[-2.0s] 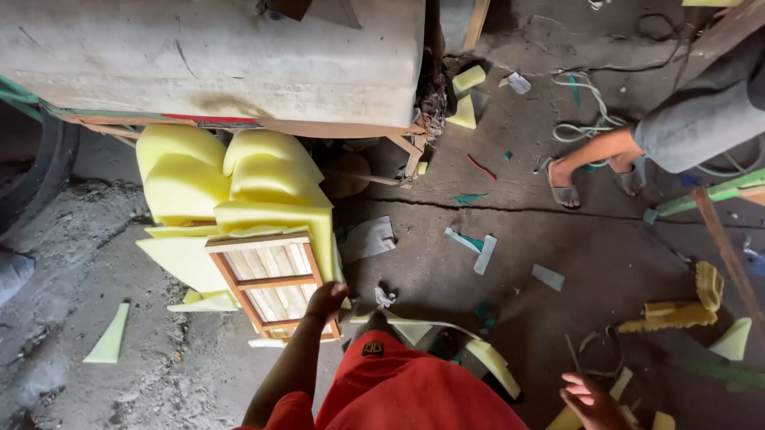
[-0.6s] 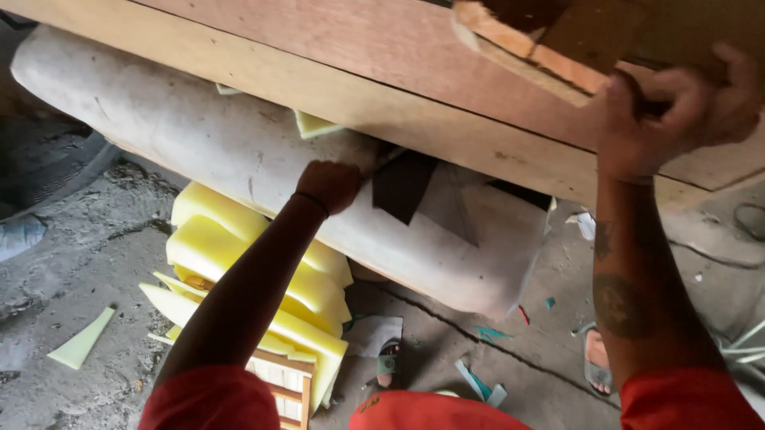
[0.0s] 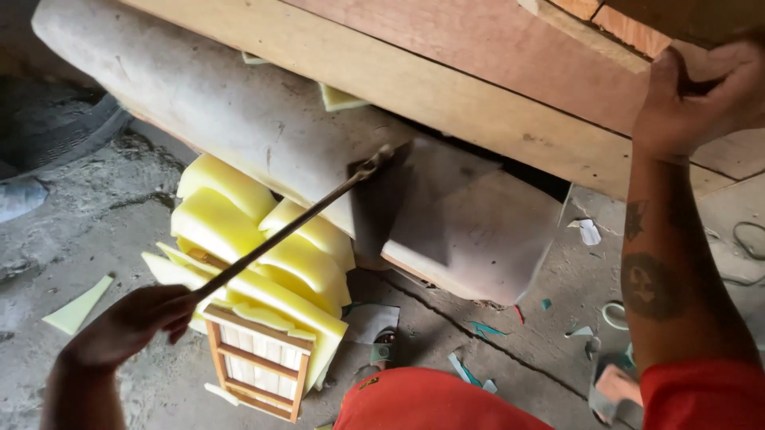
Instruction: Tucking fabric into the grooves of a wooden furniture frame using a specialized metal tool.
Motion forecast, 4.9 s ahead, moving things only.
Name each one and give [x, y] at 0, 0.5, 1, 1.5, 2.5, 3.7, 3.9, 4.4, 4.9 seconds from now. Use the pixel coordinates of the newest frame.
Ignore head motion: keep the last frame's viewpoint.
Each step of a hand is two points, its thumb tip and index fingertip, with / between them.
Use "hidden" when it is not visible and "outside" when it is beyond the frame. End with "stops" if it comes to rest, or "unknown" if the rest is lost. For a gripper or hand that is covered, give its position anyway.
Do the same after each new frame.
long metal wrench bar: [287, 231] [348, 244] [432, 429] outside outside outside outside outside outside
left hand: [193, 299]/[177, 331] [349, 347]/[363, 327] outside outside outside outside outside outside outside
right hand: [683, 54]/[704, 70] [677, 123]/[713, 113] [495, 406]/[440, 375] outside outside outside outside outside outside

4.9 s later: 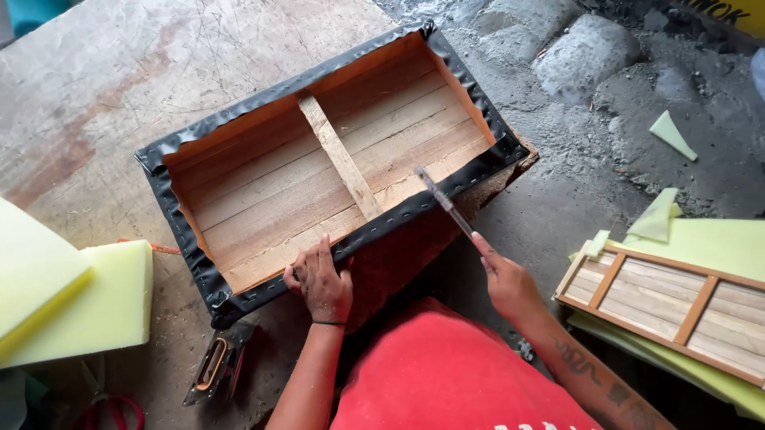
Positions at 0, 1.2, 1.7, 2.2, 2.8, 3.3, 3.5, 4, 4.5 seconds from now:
long metal wrench bar: [459, 221] [444, 223] [446, 233] [400, 259] [419, 251] [427, 247] [421, 240] [410, 242] [430, 229]
wooden box frame with black vinyl cover: [335, 170] [332, 171] [330, 173] [320, 175] stops
left hand: [341, 273]/[326, 239] [263, 309]/[209, 273] [266, 308]/[227, 279] [269, 312]/[225, 278] [272, 310]/[231, 282] [267, 305]/[229, 280] [263, 308]/[229, 281] [267, 304]/[230, 281] [263, 311]/[229, 283]
right hand: [489, 260]/[475, 237] [473, 269]/[466, 242] [467, 282]/[466, 253] [426, 298]/[418, 272] [435, 288]/[431, 261] [445, 294]/[442, 264] [438, 292]/[436, 266] [432, 290]/[427, 261] [449, 280]/[448, 251]

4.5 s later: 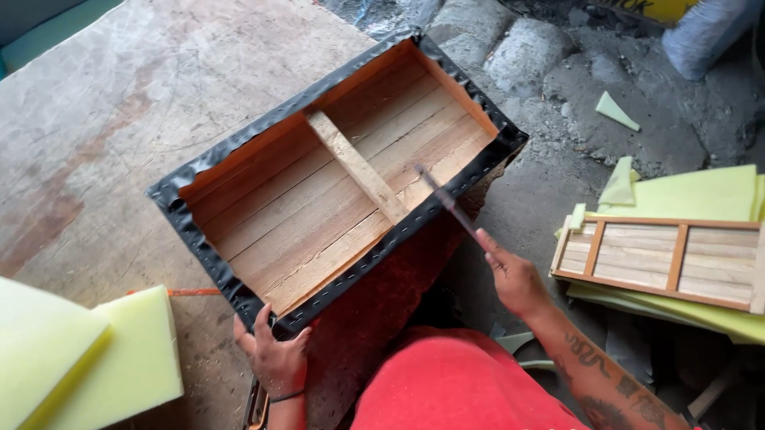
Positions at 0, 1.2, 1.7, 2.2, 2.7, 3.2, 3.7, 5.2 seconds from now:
long metal wrench bar: [460, 216] [541, 149] [504, 171] [402, 253] [385, 267] [399, 248] [385, 268] [375, 277]
wooden box frame with black vinyl cover: [347, 179] [343, 179] [355, 166] [338, 180] [337, 184] [333, 183] stops
left hand: [314, 327]/[271, 307] [298, 330]/[255, 299] [296, 330]/[223, 316] [256, 315]/[233, 307] [269, 319]/[239, 304] stops
right hand: [488, 260]/[482, 233] [569, 184]/[560, 162] [536, 202]/[525, 182] [437, 286]/[422, 261] [419, 309]/[407, 285] [429, 302]/[419, 276] [414, 308]/[402, 284] [404, 313]/[391, 291]

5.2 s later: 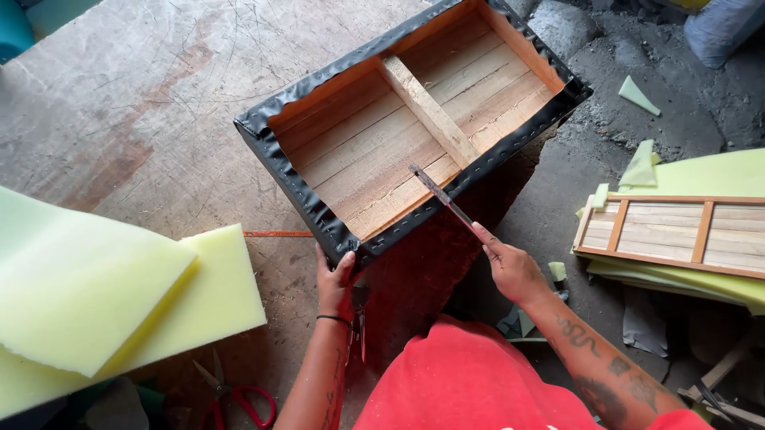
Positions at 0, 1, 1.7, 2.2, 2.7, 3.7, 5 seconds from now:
long metal wrench bar: [459, 214] [447, 217] [431, 236] [435, 218] [421, 233] [415, 238] [393, 243]
left hand: [353, 248]/[316, 241] [356, 250]/[316, 242] [351, 252]/[320, 237] [355, 244]/[318, 236] [356, 244]/[319, 239] [354, 247]/[318, 242] [336, 257]/[323, 245]
right hand: [489, 247]/[475, 227] [484, 256]/[471, 235] [469, 272]/[450, 245] [464, 250]/[449, 225] [461, 265]/[443, 245] [457, 268]/[436, 247] [442, 276]/[423, 255]

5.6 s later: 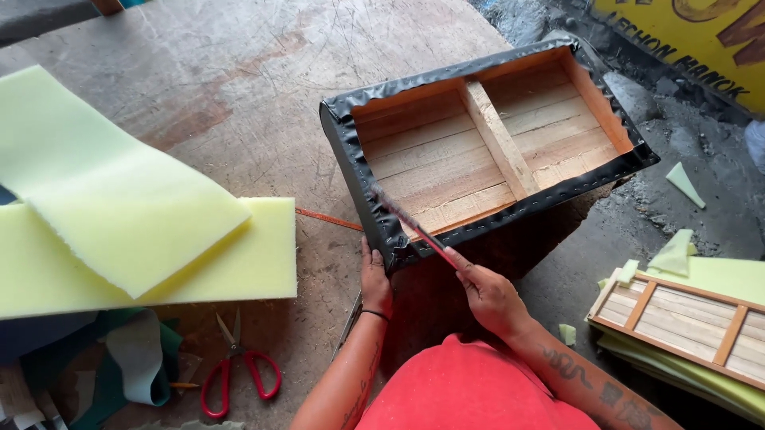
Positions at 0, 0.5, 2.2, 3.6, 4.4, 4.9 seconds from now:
long metal wrench bar: [426, 236] [435, 239] [451, 59] [520, 150] [661, 124] [655, 122]
wooden box frame with black vinyl cover: [483, 148] [485, 149] [481, 168] [465, 111] [468, 110] [480, 109]
left hand: [373, 253]/[360, 238] [370, 253]/[359, 239] [465, 310]/[460, 295] [505, 18]/[472, 35] [557, 179]/[545, 165] [561, 174]/[546, 162]
right hand: [462, 277]/[449, 251] [470, 270]/[456, 246] [467, 85]/[463, 68] [517, 181]/[545, 189] [682, 150]/[674, 131] [664, 162]/[665, 142]

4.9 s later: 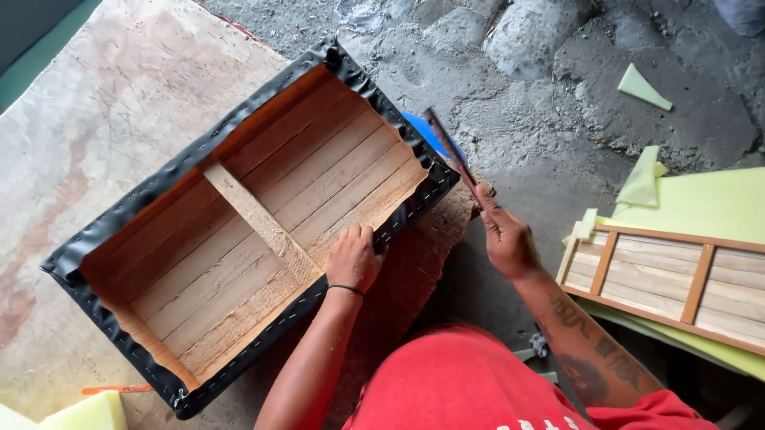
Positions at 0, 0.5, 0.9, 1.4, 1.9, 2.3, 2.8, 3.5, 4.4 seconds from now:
long metal wrench bar: [463, 168] [470, 178] [472, 214] [499, 209] [474, 228] [488, 211] [480, 214] [467, 221] [466, 251]
right hand: [487, 216]/[479, 192] [495, 229]/[487, 203] [502, 255]/[491, 233] [524, 262]/[517, 236] [508, 271]/[497, 249] [512, 258]/[504, 234] [507, 251]/[498, 228] [500, 256]/[485, 234] [488, 293]/[478, 262]

